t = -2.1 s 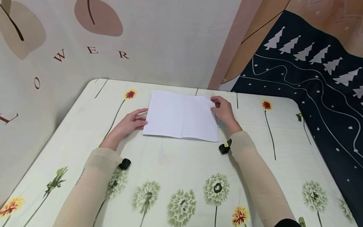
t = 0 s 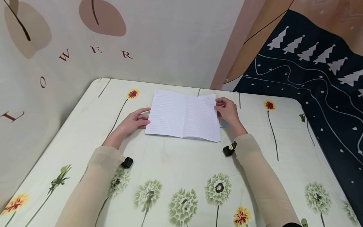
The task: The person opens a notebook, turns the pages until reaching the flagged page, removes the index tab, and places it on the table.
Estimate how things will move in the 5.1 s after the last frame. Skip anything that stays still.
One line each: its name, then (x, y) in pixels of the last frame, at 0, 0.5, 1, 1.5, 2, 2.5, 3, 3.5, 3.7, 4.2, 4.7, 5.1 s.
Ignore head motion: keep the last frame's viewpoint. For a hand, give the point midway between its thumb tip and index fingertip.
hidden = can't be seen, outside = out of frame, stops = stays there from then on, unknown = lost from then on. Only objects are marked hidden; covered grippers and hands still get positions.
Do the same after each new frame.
right hand: (210, 103) (207, 103) (204, 103) (202, 104) (200, 106) (199, 105) (197, 108) (196, 109) (196, 109) (194, 109) (193, 109) (191, 108)

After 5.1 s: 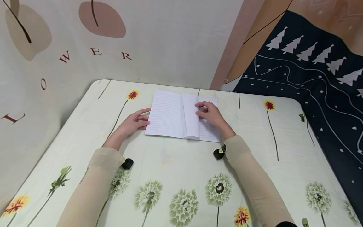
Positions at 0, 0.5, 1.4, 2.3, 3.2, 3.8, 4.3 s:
right hand: (191, 109) (191, 109) (186, 109) (182, 109) (178, 110) stops

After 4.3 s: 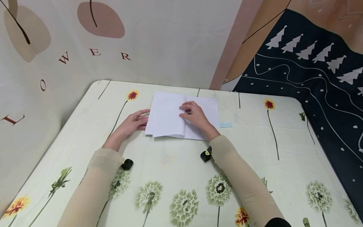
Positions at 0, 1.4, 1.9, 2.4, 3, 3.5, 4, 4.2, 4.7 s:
right hand: (175, 111) (171, 114) (175, 109) (179, 105) (184, 103) (188, 101) (192, 100) (193, 100) (197, 98)

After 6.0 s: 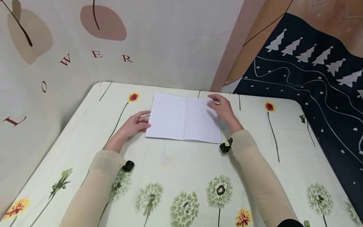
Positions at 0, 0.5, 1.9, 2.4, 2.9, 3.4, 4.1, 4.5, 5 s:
right hand: (203, 99) (205, 100) (210, 104) (211, 105) (210, 106) (209, 104) (211, 104) (208, 102) (202, 103)

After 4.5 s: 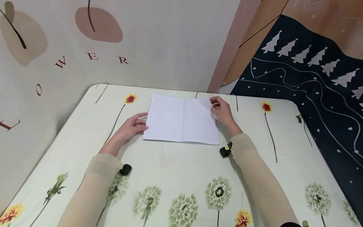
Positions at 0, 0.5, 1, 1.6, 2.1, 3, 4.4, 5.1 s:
right hand: (206, 103) (199, 104) (199, 105) (198, 107) (196, 107) (192, 107) (186, 111) (184, 113)

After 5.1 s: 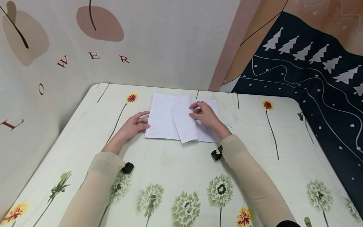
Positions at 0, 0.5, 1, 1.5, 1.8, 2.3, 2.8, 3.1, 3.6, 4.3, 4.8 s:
right hand: (185, 111) (182, 112) (180, 113) (176, 114) (175, 115) (172, 116) (171, 117) (171, 117) (173, 112) (178, 108) (182, 105)

